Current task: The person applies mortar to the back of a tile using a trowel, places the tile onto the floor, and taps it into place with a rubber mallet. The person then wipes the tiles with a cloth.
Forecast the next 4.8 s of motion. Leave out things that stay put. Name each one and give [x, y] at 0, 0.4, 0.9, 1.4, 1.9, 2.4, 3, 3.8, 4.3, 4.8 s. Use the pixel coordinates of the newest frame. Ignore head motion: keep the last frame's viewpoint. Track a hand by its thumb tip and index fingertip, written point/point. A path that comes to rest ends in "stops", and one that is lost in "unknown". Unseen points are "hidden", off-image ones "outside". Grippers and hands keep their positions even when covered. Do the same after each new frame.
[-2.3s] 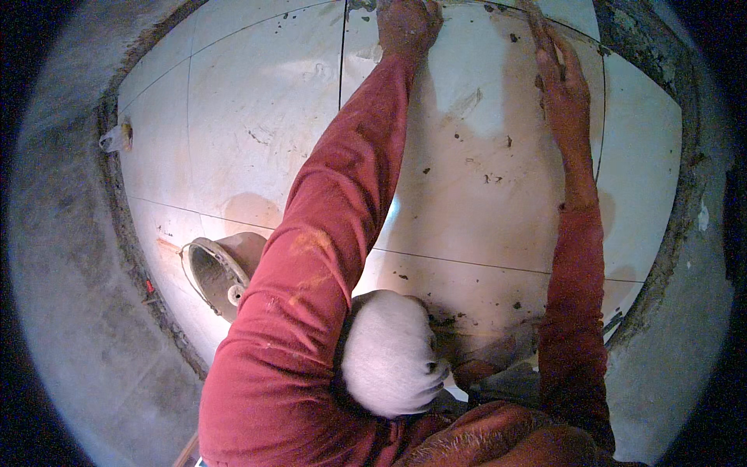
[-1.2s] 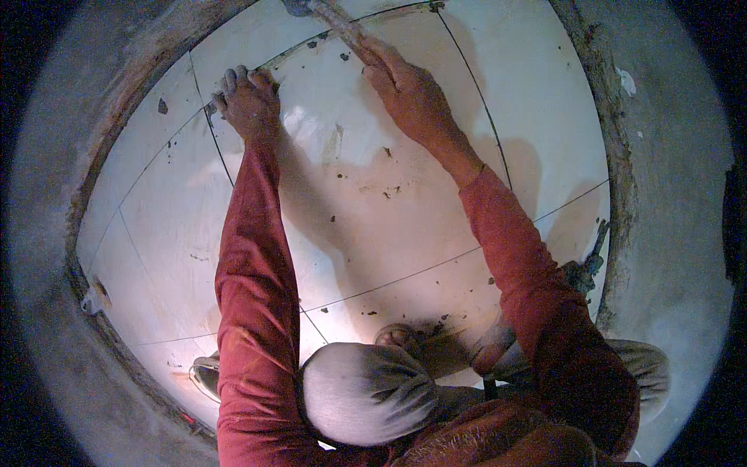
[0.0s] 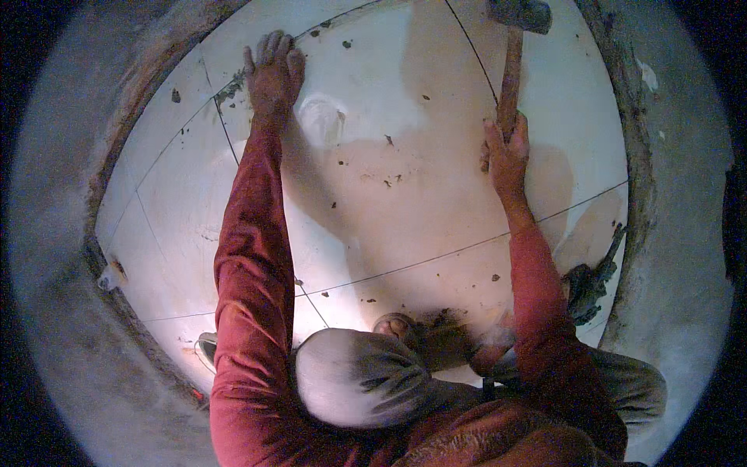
rubber mallet with wooden handle: [512, 64] [505, 59] [462, 15] [437, 14] [426, 46] [285, 8] [304, 9] outside outside outside
left hand: [299, 50]/[288, 36] [436, 10]/outside [382, 26]/[358, 6] [384, 24]/[362, 6] [292, 35]/[279, 35] [295, 32]/[279, 35] [293, 32]/[264, 25] [286, 41]/[262, 36] stops
right hand: [485, 120]/[496, 114] [480, 119]/[491, 116] [467, 61]/[480, 44] [445, 72]/[455, 63] [437, 101]/[447, 89] [303, 26]/[306, 7] [328, 39]/[318, 14] [385, 38]/[392, 19] [444, 18]/[447, 9] [487, 2]/outside

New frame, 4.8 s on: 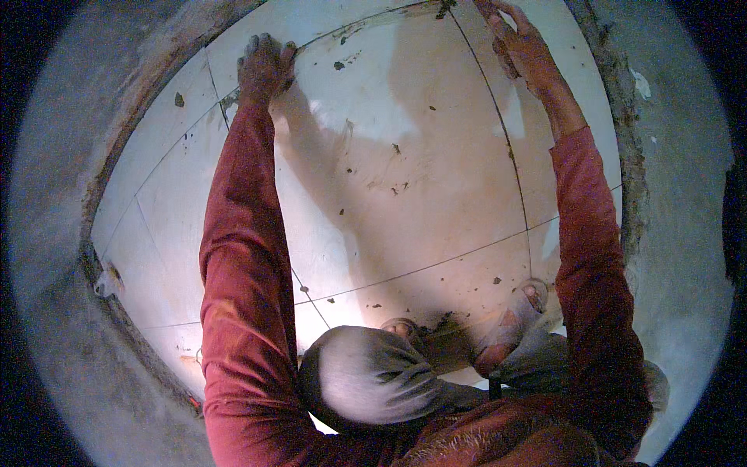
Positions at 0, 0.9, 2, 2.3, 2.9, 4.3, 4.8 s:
rubber mallet with wooden handle: [483, 7] [455, 112] stops
dark ragged cloth: [597, 271] [597, 271] [547, 38] [474, 24] [216, 129] [149, 228] [206, 92]
left hand: [294, 48]/[273, 44] [270, 170]/[244, 162] [275, 210]/[242, 208] [276, 213]/[241, 210] unknown
right hand: [494, 15]/[491, 8] [475, 163]/[476, 175] [580, 31]/[580, 22] [469, 11]/outside [262, 79]/[264, 56] [207, 204]/[187, 193] [225, 52]/[229, 42]

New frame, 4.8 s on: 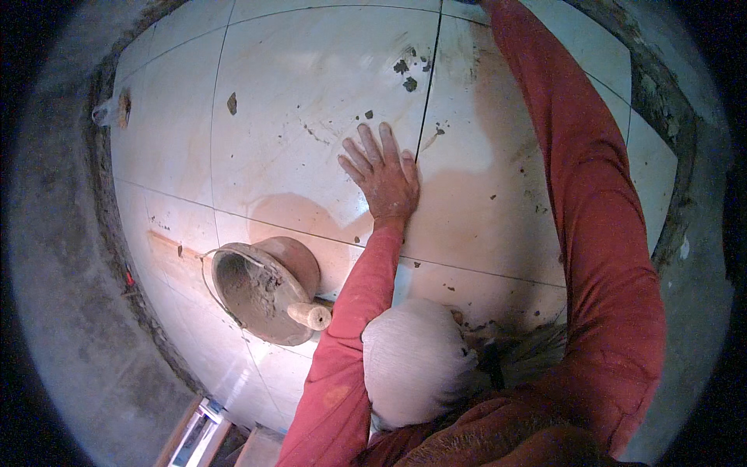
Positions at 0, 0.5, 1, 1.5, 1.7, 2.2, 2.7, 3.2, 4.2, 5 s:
rubber mallet with wooden handle: [598, 184] [598, 184] [598, 184] [598, 184] [598, 184] [598, 184] [598, 184] [566, 190] [375, 237] [398, 192]
dark ragged cloth: [469, 2] [391, 44] [594, 72] [428, 115] [485, 100] [609, 289] [563, 277] [620, 299] [620, 262] [633, 286]
left hand: [406, 154]/[383, 127] [396, 153]/[364, 129] [387, 151]/[355, 130] [379, 154]/[339, 133] [381, 155]/[339, 135] [371, 139]/[349, 119] [578, 206]/[582, 180] [557, 201]/[566, 167] [388, 253]/[373, 240] [483, 171]/[489, 143]
right hand: outside [363, 72]/[365, 50] [576, 63]/[588, 51] [411, 141]/[396, 112] [466, 104]/[467, 80] [561, 227]/[562, 196] [515, 258]/[517, 239] [607, 243]/[612, 228] [596, 213]/[602, 192] [600, 278]/[605, 260]

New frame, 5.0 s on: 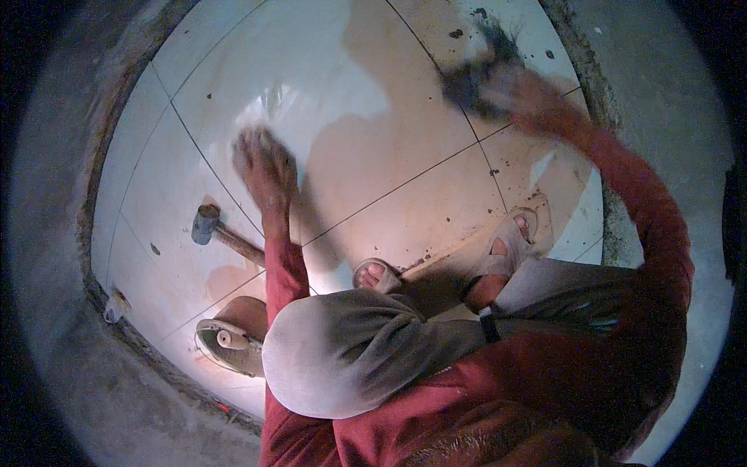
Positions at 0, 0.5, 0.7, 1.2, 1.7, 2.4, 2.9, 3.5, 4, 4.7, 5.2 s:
dark ragged cloth: [481, 77] [501, 35] [507, 21] outside outside outside stops
left hand: [276, 150]/[256, 132] [305, 54]/[279, 41] [302, 57]/[278, 41] [302, 64]/[277, 49] [307, 64]/[282, 47] [312, 61]/[284, 46] [306, 79]/[277, 62] [306, 88]/[267, 67] [318, 53]/[291, 42] [314, 53]/[288, 40] [316, 54]/[285, 40]
right hand: [505, 104]/[484, 84] outside outside outside outside outside [201, 19]/outside [202, 53]/[196, 36] [216, 35]/[206, 16] [190, 141]/[184, 121] [214, 227]/[203, 219]

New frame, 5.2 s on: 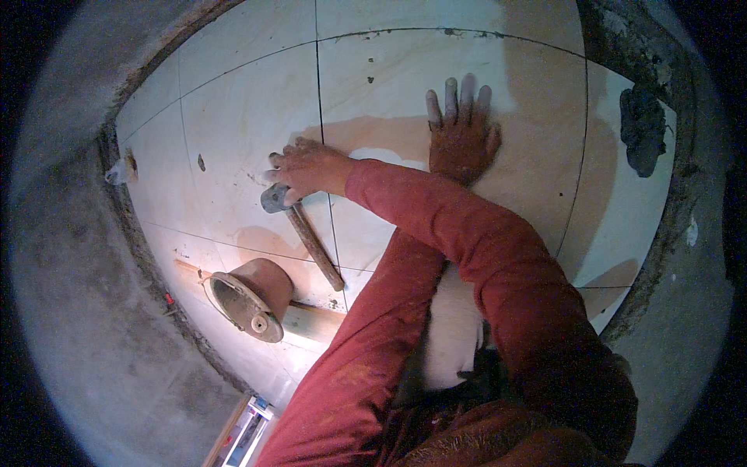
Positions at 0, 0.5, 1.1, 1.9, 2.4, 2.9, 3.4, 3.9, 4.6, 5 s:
dark ragged cloth: [642, 128] [633, 127] [514, 62] [344, 28] [265, 55] [542, 6] [481, 243] stops
left hand: [498, 128]/[485, 89] [502, 128]/[487, 90] [498, 127]/[485, 93] [497, 132]/[487, 95] [499, 124]/[483, 90] [499, 128]/[486, 90] [489, 123]/[482, 88] [452, 74]/[450, 48] [402, 31]/[373, 11] outside
right hand: [292, 201]/[282, 182] [621, 81]/[633, 66] [505, 30]/[516, 24] [301, 19]/[302, 9] [270, 65]/[263, 63] [533, 2]/outside [573, 93]/[572, 74] [476, 16]/outside [478, 129]/[482, 94] [476, 155]/[484, 118]

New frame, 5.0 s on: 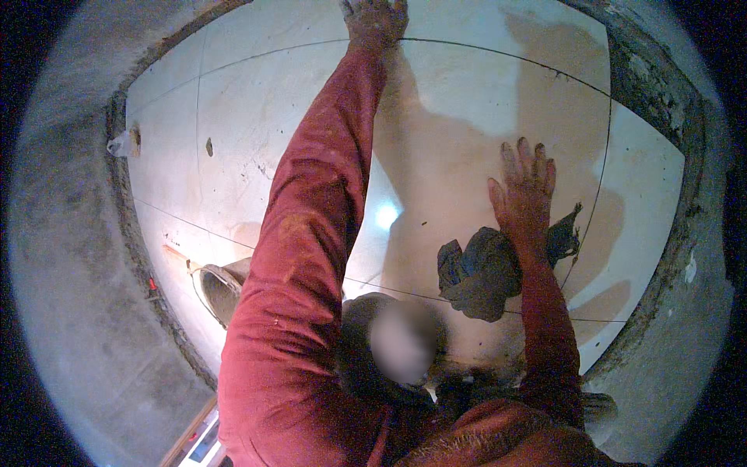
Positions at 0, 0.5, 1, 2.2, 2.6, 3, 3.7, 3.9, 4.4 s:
rubber mallet with wooden handle: [308, 224] [308, 224] [295, 239] [520, 0] outside outside outside [479, 3] hidden
left hand: outside [397, 22]/[372, 2] [322, 209]/[296, 198] [442, 34]/[420, 7] [439, 33]/[420, 11] [437, 36]/[420, 13] [440, 36]/[419, 11] [439, 37]/[420, 10] [428, 36]/[413, 8]
right hand: [495, 179]/[509, 143] [499, 177]/[510, 143] [506, 164]/[514, 133] [586, 12]/outside outside outside outside outside [634, 12]/[623, 15]

